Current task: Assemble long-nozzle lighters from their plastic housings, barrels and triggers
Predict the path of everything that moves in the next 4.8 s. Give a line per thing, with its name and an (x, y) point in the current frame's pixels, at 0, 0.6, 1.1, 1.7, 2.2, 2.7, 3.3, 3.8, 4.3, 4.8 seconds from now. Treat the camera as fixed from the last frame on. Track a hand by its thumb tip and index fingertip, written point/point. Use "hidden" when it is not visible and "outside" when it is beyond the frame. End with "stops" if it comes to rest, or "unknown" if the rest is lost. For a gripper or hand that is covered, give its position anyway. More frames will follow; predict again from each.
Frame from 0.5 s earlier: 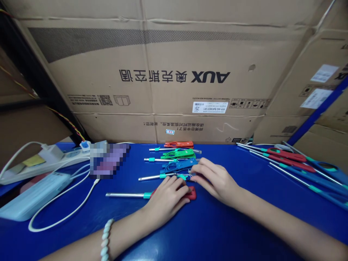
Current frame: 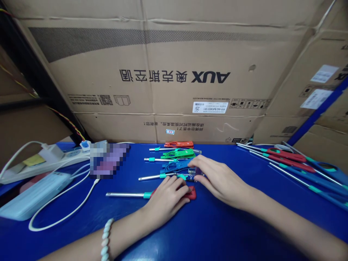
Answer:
red long-nozzle lighter: (153, 194) (153, 194) (153, 194) (153, 194) (153, 194) (153, 194) (169, 205) (256, 173) (251, 162) (261, 171)
small dark red screwdriver: hidden hidden hidden (198, 170) (199, 171) (217, 157) (221, 188) hidden hidden hidden
left hand: (190, 199)/(189, 195) (190, 199)/(189, 194) (191, 198)/(189, 194) (190, 199)/(189, 194) (190, 199)/(189, 195) (189, 200)/(196, 195) outside (196, 231)/(198, 233) (186, 204)/(192, 209) (172, 175)/(177, 178)
right hand: (195, 175)/(189, 171) (195, 173)/(195, 178) (195, 177)/(187, 176) (196, 173)/(193, 175) (192, 176)/(195, 176) (210, 156)/(209, 160) (188, 209)/(188, 197) (255, 176)/(265, 182) (246, 160)/(248, 162) (217, 165)/(203, 161)

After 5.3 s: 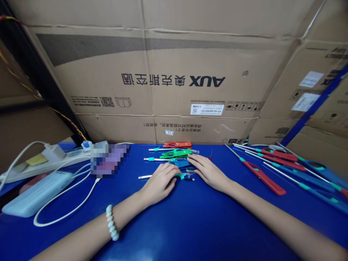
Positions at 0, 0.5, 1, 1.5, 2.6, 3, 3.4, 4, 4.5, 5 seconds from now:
blue housing cover half: (181, 163) (179, 162) (185, 159) (178, 170) (187, 170) stops
blue housing base half: (179, 171) (182, 171) (184, 172) (187, 183) (186, 180) stops
metal barrel with green collar and wires: (146, 177) (151, 176) (153, 178) (143, 195) (164, 195) stops
green plastic trigger: (182, 176) (182, 181) (183, 187) (188, 201) stops
clear fuel tank: (192, 171) (192, 171) (195, 181) (201, 194) (204, 183) (207, 177) (205, 177) (196, 174) (196, 174) (193, 176)
left hand: (174, 178)/(182, 176) (182, 186)/(189, 174) (181, 187)/(189, 178) (184, 198)/(192, 194) (186, 169)/(188, 172) (193, 170)/(193, 173) (190, 164)/(191, 168) (185, 168)/(183, 169) (189, 172)/(187, 173) (191, 175)/(187, 175)
right hand: (195, 170)/(186, 159) (191, 163)/(186, 159) (193, 161)/(190, 156) (188, 175)/(185, 167) (210, 186)/(212, 185) (212, 180)/(215, 179) (209, 181)/(213, 180) (196, 177)/(195, 177) (197, 177)/(194, 175) (196, 178)/(192, 176)

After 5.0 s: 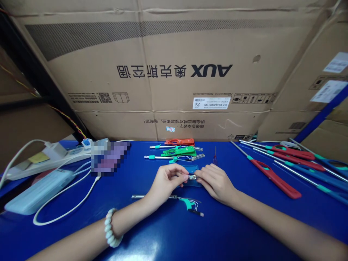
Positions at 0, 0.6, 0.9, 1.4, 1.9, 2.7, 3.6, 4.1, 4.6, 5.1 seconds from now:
clear fuel tank: (195, 177) (195, 177) (194, 178) (194, 180) (194, 180) (199, 180) (202, 190) (195, 179) (195, 181) (195, 182)
left hand: (192, 176)/(189, 175) (190, 177)/(188, 176) (189, 177)/(189, 177) (189, 179)/(190, 181) (188, 178)/(188, 180) (194, 182)/(191, 187) (197, 184)/(193, 197) (189, 175)/(182, 186) (189, 178)/(185, 190) (190, 179)/(184, 190)
right hand: (198, 179)/(194, 176) (198, 179)/(194, 177) (198, 180)/(195, 178) (198, 182)/(195, 181) (197, 183)/(194, 183) (202, 179)/(197, 183) (200, 184)/(193, 187) (196, 180)/(194, 181) (195, 182)/(193, 185) (194, 183)/(193, 187)

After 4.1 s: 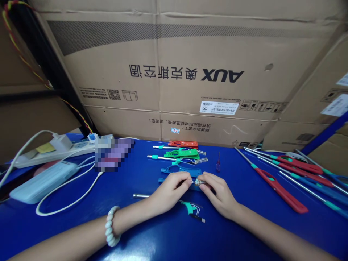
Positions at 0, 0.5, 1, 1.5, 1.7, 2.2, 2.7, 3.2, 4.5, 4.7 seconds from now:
metal barrel with green collar and wires: (144, 196) (144, 196) (144, 196) (144, 196) (144, 196) (163, 197) (180, 198) (183, 201) (138, 196) (138, 197)
clear fuel tank: (199, 183) (198, 185) (198, 186) (198, 182) (200, 178) (203, 172) (204, 171) (203, 171) (202, 181) (202, 181)
left hand: (194, 179)/(186, 189) (194, 181)/(189, 193) (194, 183)/(188, 194) (193, 182)/(188, 194) (195, 189)/(190, 199) (191, 213)/(191, 209) (192, 213)/(191, 209) (193, 195)/(191, 197) (192, 184)/(194, 180) (191, 180)/(194, 185)
right hand: (200, 184)/(197, 185) (198, 186)/(196, 189) (197, 186)/(196, 191) (198, 184)/(197, 186) (200, 179)/(199, 182) (203, 173)/(203, 179) (204, 172)/(204, 178) (203, 172)/(204, 178) (201, 181)/(209, 190) (201, 182)/(208, 190)

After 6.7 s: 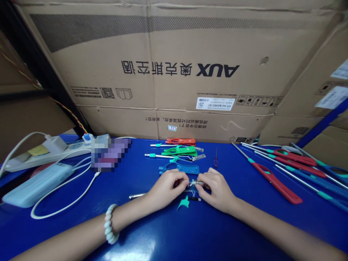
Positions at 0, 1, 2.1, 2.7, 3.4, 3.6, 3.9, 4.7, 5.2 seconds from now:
metal barrel with green collar and wires: (140, 196) (140, 196) (142, 196) (143, 196) (143, 196) (142, 195) (171, 190) (166, 191) (160, 192)
left hand: (189, 180)/(188, 190) (188, 181)/(189, 190) (188, 183)/(188, 192) (190, 183)/(190, 192) (190, 185)/(190, 193) (189, 185)/(190, 192) (186, 175)/(189, 177) (170, 187)/(176, 186) (164, 196)/(168, 195)
right hand: (197, 183)/(204, 191) (197, 184)/(204, 190) (196, 185)/(202, 191) (196, 184)/(202, 191) (196, 187)/(200, 193) (195, 186)/(199, 192) (196, 182)/(197, 187) (196, 184)/(199, 190) (196, 182)/(200, 189)

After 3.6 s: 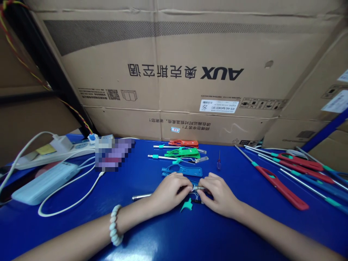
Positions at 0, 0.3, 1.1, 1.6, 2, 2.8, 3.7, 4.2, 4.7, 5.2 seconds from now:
metal barrel with green collar and wires: (146, 196) (174, 191) (169, 193) (164, 194) (163, 189) (165, 181) (168, 179) (168, 178) (168, 179) (165, 181)
clear fuel tank: (200, 188) (199, 184) (199, 186) (200, 185) (199, 180) stops
left hand: (192, 187)/(193, 194) (190, 177)/(193, 179) (173, 189)/(179, 188) (167, 197)/(171, 196) (166, 188)/(171, 191) (165, 179)/(169, 181) (167, 179)/(176, 180) (166, 178)/(174, 178) (166, 179)/(174, 179) (165, 181)/(169, 183)
right hand: (198, 189)/(202, 195) (199, 184)/(200, 189) (199, 186)/(202, 193) (199, 185)/(203, 191) (201, 182)/(195, 181) (199, 182)/(197, 180) (198, 180)/(196, 181) stops

